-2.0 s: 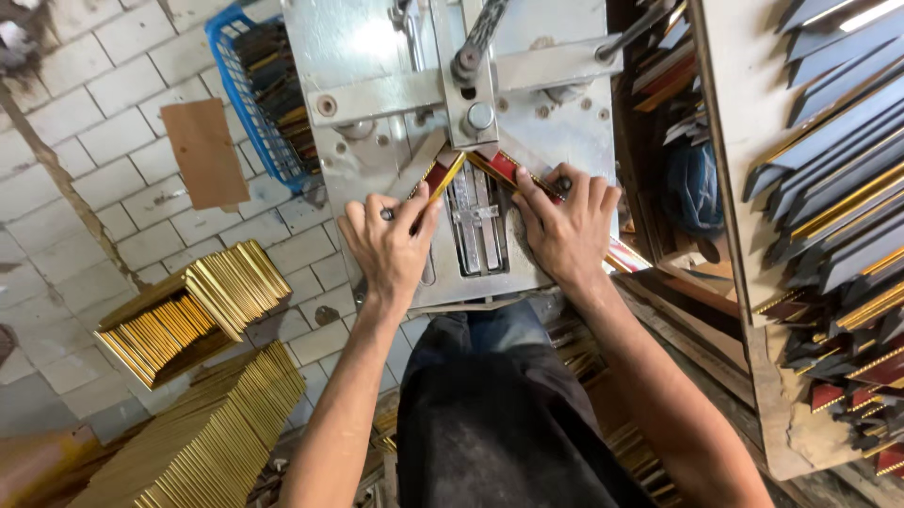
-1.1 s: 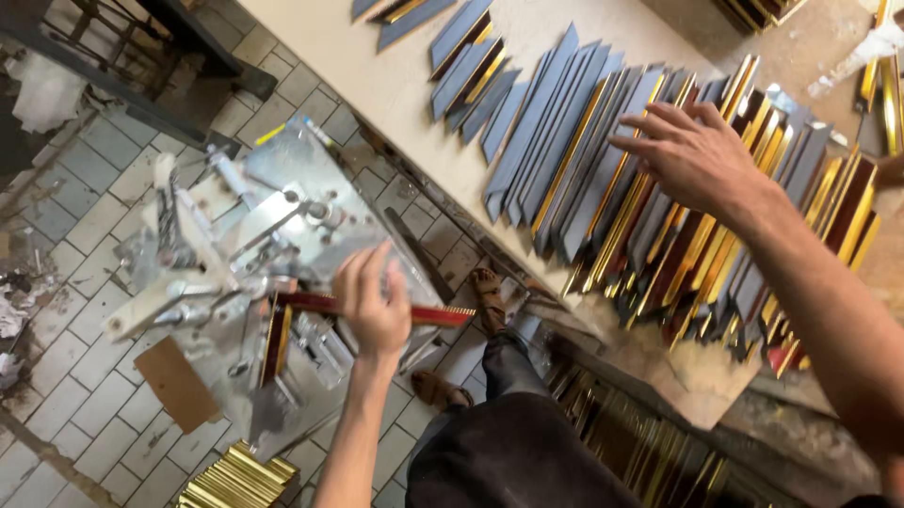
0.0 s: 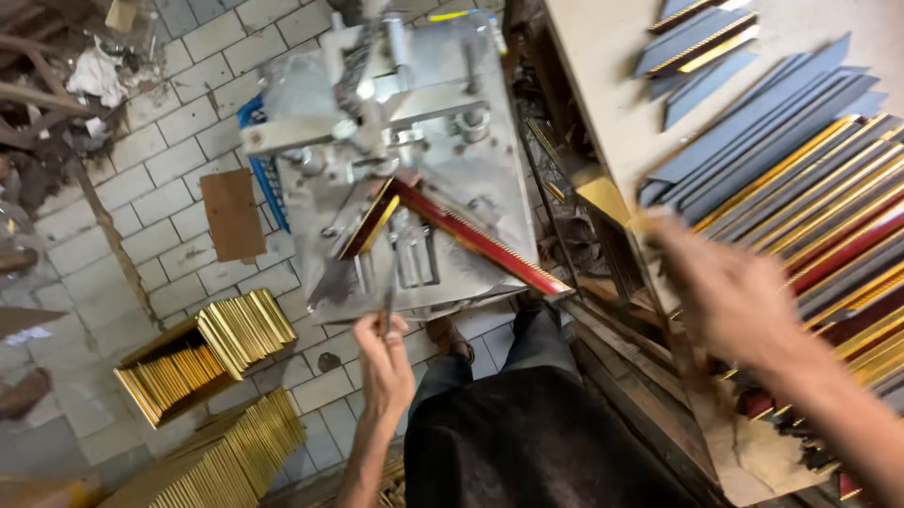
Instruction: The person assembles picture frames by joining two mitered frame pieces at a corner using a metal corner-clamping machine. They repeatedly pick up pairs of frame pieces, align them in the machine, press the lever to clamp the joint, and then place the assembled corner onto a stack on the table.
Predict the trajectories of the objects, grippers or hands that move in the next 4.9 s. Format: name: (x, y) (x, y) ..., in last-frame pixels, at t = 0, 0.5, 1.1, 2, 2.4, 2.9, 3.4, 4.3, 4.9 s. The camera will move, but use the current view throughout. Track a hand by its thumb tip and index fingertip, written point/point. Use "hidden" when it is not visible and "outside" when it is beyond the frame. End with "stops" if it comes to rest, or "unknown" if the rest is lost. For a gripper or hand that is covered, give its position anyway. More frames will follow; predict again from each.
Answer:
short red and gold frame piece: (370, 220) (370, 274) (373, 285) (373, 285) (350, 325) (331, 347) (317, 345) (282, 340) (430, 236)
long red and gold frame piece: (480, 240) (476, 282) (483, 281) (483, 281) (457, 394) (366, 234) (358, 252) (349, 245) (397, 337)
short red and gold frame piece: (390, 299) (371, 229) (386, 209) (379, 203) (389, 219) (447, 194) (439, 202) (449, 214) (297, 352)
long red and gold frame piece: (664, 261) (484, 261) (486, 232) (486, 227) (481, 276) (425, 305) (418, 304) (405, 312) (340, 279)
left hand: (391, 323)/(385, 311) (358, 251)/(359, 239) (387, 234)/(375, 212) (417, 245)/(400, 221) (403, 343)/(387, 340) (362, 268)/(354, 240) (389, 232)/(376, 210) (321, 377)/(335, 368) (426, 202)/(420, 209)
right hand: (682, 277)/(649, 241) (485, 277)/(458, 248) (457, 221)/(456, 197) (452, 217)/(459, 193) (439, 225)/(409, 198) (459, 215)/(466, 194) (440, 212)/(449, 192) (448, 233)/(465, 189) (444, 258)/(457, 198)

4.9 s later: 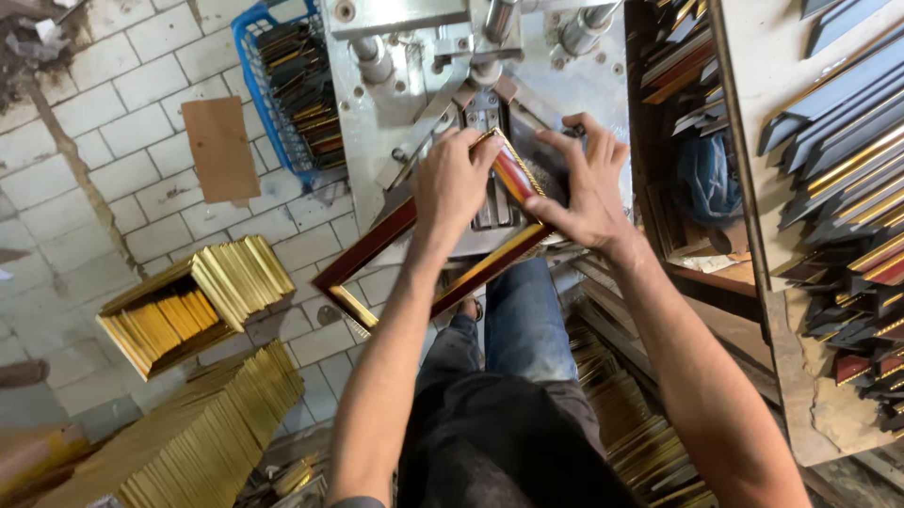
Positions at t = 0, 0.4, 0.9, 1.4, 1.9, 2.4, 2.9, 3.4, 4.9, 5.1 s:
short red and gold frame piece: (517, 175) (525, 134) (518, 133) (523, 135) (654, 240) hidden hidden hidden hidden hidden
long red and gold frame piece: (455, 292) (484, 255) (486, 255) (476, 248) (505, 326) hidden hidden hidden hidden hidden
short red and gold frame piece: (349, 305) (380, 298) (380, 301) (380, 292) (409, 318) hidden hidden hidden hidden hidden
long red and gold frame piece: (397, 223) (412, 190) (411, 194) (410, 189) (525, 239) hidden hidden hidden hidden hidden
short red and gold frame piece: hidden hidden hidden hidden hidden outside (754, 49) (511, 212) (448, 143) (449, 145)
left hand: (498, 137)/(485, 148) (431, 187)/(416, 171) (445, 175)/(435, 151) (441, 165)/(427, 150) (458, 269)/(415, 255) (780, 76)/(806, 12) (707, 55)/(713, 39) (499, 228)/(477, 203) (449, 169)/(434, 147) (448, 170)/(434, 150)
right hand: (525, 203)/(545, 132) (531, 164)/(543, 134) (520, 149)/(531, 131) (514, 141)/(548, 122) (582, 307)/(570, 287) outside unknown

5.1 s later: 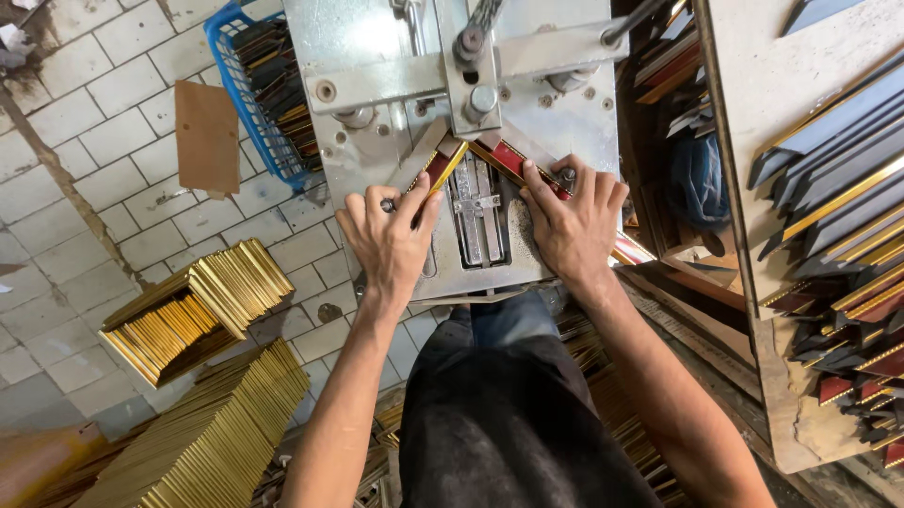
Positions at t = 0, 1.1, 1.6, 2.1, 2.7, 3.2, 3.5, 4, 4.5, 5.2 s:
short red and gold frame piece: (439, 172) (425, 190) (425, 190) (425, 190) (428, 245) (432, 255) (432, 255) (432, 255) (398, 305) (372, 327)
long red and gold frame piece: (562, 203) (553, 222) (553, 222) (553, 222) (546, 255) (543, 263) (543, 263) (543, 263) (521, 372) (402, 214)
short red and gold frame piece: hidden outside outside (540, 203) (419, 197) (433, 171) (434, 171) (432, 169) (455, 189) (502, 163)
long red and gold frame piece: hidden hidden hidden hidden (558, 255) (556, 194) (556, 196) (558, 199) (558, 248) (471, 280)
left hand: (439, 198)/(424, 180) (678, 131)/(692, 105) (730, 12)/outside (512, 225)/(485, 197) (398, 217)/(396, 199) (436, 193)/(423, 166) (434, 194)/(422, 170) (439, 192)/(425, 177) (476, 328)/(482, 318) (428, 210)/(415, 183)
right hand: (529, 193)/(528, 164) (893, 264)/(867, 218) (863, 303)/(828, 271) (898, 238)/(840, 214) (561, 259)/(540, 223) (527, 189)/(528, 161) (523, 188)/(523, 159) (521, 184)/(524, 159) (514, 219)/(503, 184) (503, 166)/(517, 143)

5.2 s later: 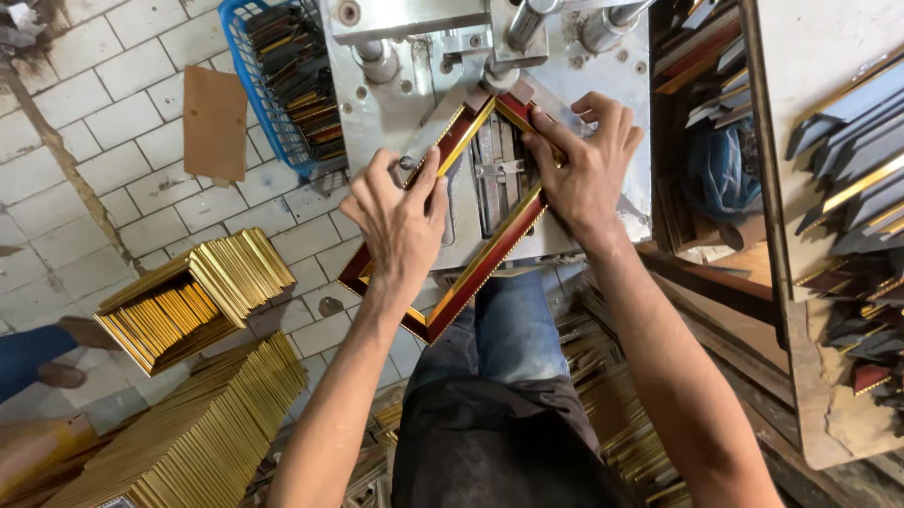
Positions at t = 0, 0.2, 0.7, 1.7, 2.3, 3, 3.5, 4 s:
short red and gold frame piece: (384, 306) (385, 310) (384, 313) (460, 232) (532, 127) (530, 143) (530, 186) outside
long red and gold frame piece: (421, 186) (419, 193) (419, 197) (439, 357) (493, 255) (494, 260) (469, 309) outside
short red and gold frame piece: (531, 127) (529, 129) (531, 134) (300, 416) (384, 304) (386, 311) (370, 332) outside
long red and gold frame piece: (490, 258) (494, 261) (494, 261) (322, 303) (417, 188) (416, 196) (430, 213) outside
left hand: (447, 185)/(435, 155) (463, 167)/(445, 138) (465, 166)/(448, 156) (373, 190)/(384, 189) (450, 176)/(436, 150) (459, 174)/(444, 158) (399, 256)/(352, 230) (641, 122)/(620, 86)
right hand: (528, 139)/(543, 115) (525, 145)/(537, 122) (527, 146)/(552, 146) (584, 186)/(587, 111) (539, 161)/(549, 128) (531, 154)/(551, 140) (531, 229)/(525, 208) outside

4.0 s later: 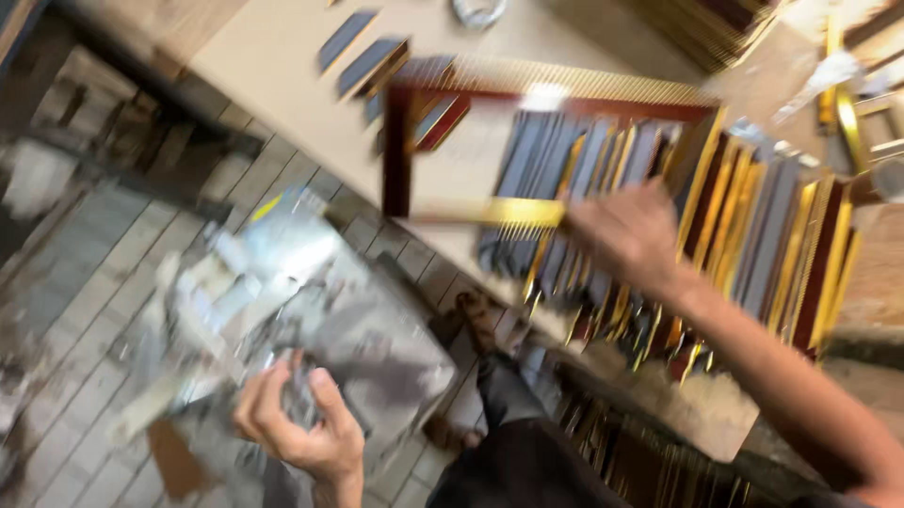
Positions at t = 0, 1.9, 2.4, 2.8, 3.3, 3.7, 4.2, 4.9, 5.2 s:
short red and gold frame piece: hidden (300, 405) (287, 386) (285, 386) (290, 387) (293, 390) (288, 436) stops
long red and gold frame piece: hidden hidden (380, 355) (383, 351) (390, 353) (386, 350) (390, 388) stops
short red and gold frame piece: hidden hidden hidden hidden hidden hidden hidden (455, 137) (337, 354)
long red and gold frame piece: hidden hidden hidden hidden hidden hidden hidden (582, 234) (520, 307)
left hand: (321, 366)/(288, 363) (323, 420)/(299, 415) (308, 404)/(286, 394) (308, 401)/(284, 393) (309, 399)/(292, 395) (308, 402)/(290, 400) (367, 395)/(353, 385) (439, 170)/(432, 164) (362, 358)/(336, 357)

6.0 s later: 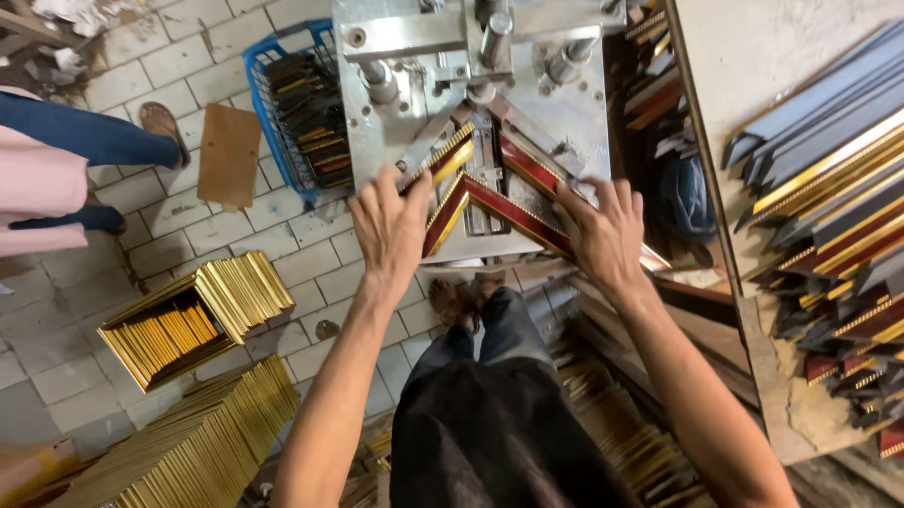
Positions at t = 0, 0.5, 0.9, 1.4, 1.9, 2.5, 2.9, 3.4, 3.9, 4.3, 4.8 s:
short red and gold frame piece: (445, 216) (445, 216) (445, 216) (452, 212) (395, 290) (381, 335) (381, 295) (380, 292) (371, 292) (345, 236) (514, 166)
long red and gold frame piece: (551, 237) (551, 237) (551, 237) (549, 242) (504, 340) (410, 203) (416, 195) (412, 201) (417, 191) (252, 327) (487, 281)
short red and gold frame piece: (442, 158) (446, 155) (449, 155) (447, 143) (460, 149) (545, 178) (511, 147) (514, 150) (525, 152) (132, 322) (396, 333)
long red and gold frame piece: (579, 198) (558, 186) (558, 185) (560, 180) (557, 205) (529, 301) (478, 258) (476, 258) (477, 261) (198, 233) (419, 225)
left hand: (432, 197)/(426, 179) (446, 186)/(437, 161) (446, 185)/(438, 164) (496, 216)/(489, 174) (437, 291)/(418, 288) (395, 249)/(391, 216) (432, 201)/(426, 171) (453, 179)/(440, 165) (404, 321)/(406, 313) (144, 279)/(191, 269) (467, 199)/(447, 168)
right hand: (556, 207)/(557, 185) (522, 174)/(522, 148) (520, 172)/(521, 145) (526, 176)/(529, 143) (537, 207)/(538, 169) (554, 201)/(556, 179) (508, 157)/(520, 138) (510, 163)/(532, 157) (509, 193)/(528, 141) (520, 185)/(536, 137) (514, 194)/(529, 156)

